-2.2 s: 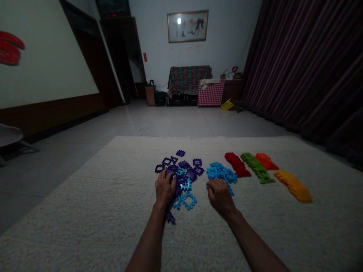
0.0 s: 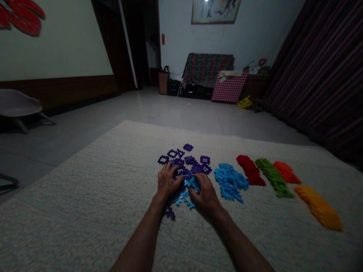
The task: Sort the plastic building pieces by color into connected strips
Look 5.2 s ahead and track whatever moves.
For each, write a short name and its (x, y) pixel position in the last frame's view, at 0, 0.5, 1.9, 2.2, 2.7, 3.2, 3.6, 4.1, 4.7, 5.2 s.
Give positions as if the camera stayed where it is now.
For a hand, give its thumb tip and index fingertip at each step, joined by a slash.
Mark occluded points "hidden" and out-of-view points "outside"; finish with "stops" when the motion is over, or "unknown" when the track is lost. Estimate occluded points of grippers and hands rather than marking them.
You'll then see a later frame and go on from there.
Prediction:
small bunch of light blue pieces: (191, 183) (191, 182) (219, 172) hidden hidden hidden hidden hidden hidden hidden
bunch of light blue open-frame pieces: (184, 199) (184, 199) (184, 199) (182, 198) (178, 199) (180, 198) (181, 196) (221, 176) hidden hidden
left hand: (181, 175)/(178, 167) (180, 176)/(178, 168) (178, 175)/(178, 169) (177, 173)/(177, 168) (176, 173)/(176, 167) (175, 172)/(176, 168) (175, 172)/(176, 168) (176, 172)/(176, 168) (176, 172)/(176, 168) (190, 168)/(192, 164)
right hand: (192, 188)/(192, 176) (193, 186)/(192, 176) (215, 175)/(221, 166) (189, 194)/(188, 185) (177, 206)/(180, 194) (182, 203)/(182, 195) (183, 203)/(181, 193) (218, 179)/(220, 172) (212, 201)/(208, 198) (215, 198)/(213, 199)

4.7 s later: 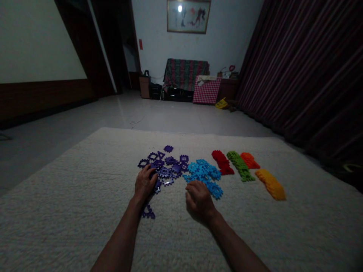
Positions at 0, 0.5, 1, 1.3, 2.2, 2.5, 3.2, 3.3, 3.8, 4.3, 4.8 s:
pile of purple building pieces: (164, 168) (166, 166) (158, 166) (157, 168) (154, 168) (155, 166) (158, 172) stops
left hand: (156, 174)/(156, 170) (168, 167)/(171, 163) (182, 164)/(185, 160) (178, 164)/(181, 160) (176, 162)/(176, 160) (177, 156)/(177, 152) (182, 166)/(182, 165) (182, 167)/(182, 166) (187, 160)/(189, 158) (190, 157)/(193, 155) (194, 162)/(199, 159)
right hand: (188, 194)/(184, 192) (190, 191)/(189, 193) (190, 191)/(190, 193) (190, 191)/(189, 193) (190, 191)/(189, 193) (190, 191)/(189, 194) (190, 191)/(188, 193) (190, 191)/(188, 193) (191, 190)/(189, 192) (207, 171)/(204, 167) (201, 168)/(200, 162)

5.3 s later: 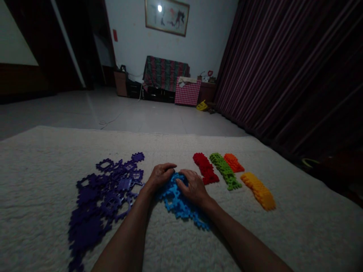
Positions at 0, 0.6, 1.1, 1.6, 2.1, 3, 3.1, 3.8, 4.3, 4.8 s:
light blue toothed square piece: hidden (183, 171) (182, 172) (181, 172) (182, 173) (180, 159) stops
light blue toothed square piece: hidden hidden hidden hidden hidden hidden hidden (169, 181) (169, 181) (173, 170)
left hand: (173, 170)/(177, 167) (171, 168)/(174, 164) (169, 168)/(174, 163) (169, 168)/(174, 164) (167, 164)/(169, 160) (166, 164)/(169, 160) (166, 165)/(169, 160) (164, 161)/(164, 157) stops
right hand: (178, 180)/(178, 174) (185, 172)/(181, 173) (184, 169)/(183, 165) (178, 177)/(183, 164) (178, 177)/(183, 167) (179, 160)/(183, 158) (179, 161)/(184, 159) (174, 167)/(172, 165) (171, 184)/(168, 178) (177, 171)/(175, 167)

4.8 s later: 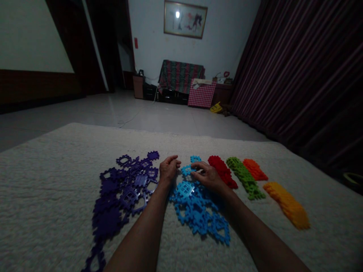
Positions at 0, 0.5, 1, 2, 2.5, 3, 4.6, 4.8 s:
light blue toothed square piece: (188, 172) (190, 172) (195, 163) (196, 159) stops
light blue toothed square piece: hidden hidden (185, 190) (185, 190) (186, 189) (193, 177) (199, 172) (199, 174)
left hand: (178, 161)/(178, 157) (178, 161)/(178, 157) (179, 162)/(178, 157) (180, 161)/(179, 157) (179, 161)/(179, 157) (181, 164)/(183, 159) (186, 172)/(191, 165) (186, 172)/(190, 164)
right hand: (192, 173)/(190, 168) (187, 176)/(192, 168) (192, 167)/(196, 162) (198, 181)/(196, 179) (187, 196)/(185, 186) (197, 175)/(189, 173) (199, 176)/(196, 165) (200, 178)/(197, 166)

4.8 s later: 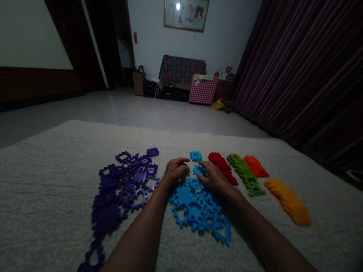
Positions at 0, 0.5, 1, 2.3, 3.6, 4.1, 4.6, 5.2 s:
light blue toothed square piece: (199, 171) (197, 155) (196, 155) (196, 155) hidden hidden hidden hidden
light blue toothed square piece: hidden (195, 185) (195, 185) (198, 171) (197, 153) stops
light blue toothed square piece: hidden hidden hidden (199, 190) (199, 190) (199, 190) (199, 190) (201, 176)
right hand: (200, 175)/(197, 163) (201, 162)/(196, 154) (200, 158)/(195, 151) (201, 168)/(199, 167) (195, 160)/(196, 152) (200, 171)/(199, 171) (203, 184)/(199, 185) (198, 180)/(197, 167)

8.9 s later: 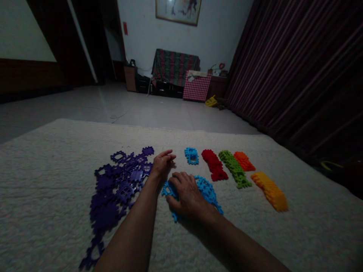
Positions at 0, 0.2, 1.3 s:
left hand: (173, 157)/(172, 151) (178, 160)/(178, 154) (186, 182)/(188, 175)
right hand: (170, 196)/(168, 183) (177, 194)/(174, 183) (203, 208)/(207, 187)

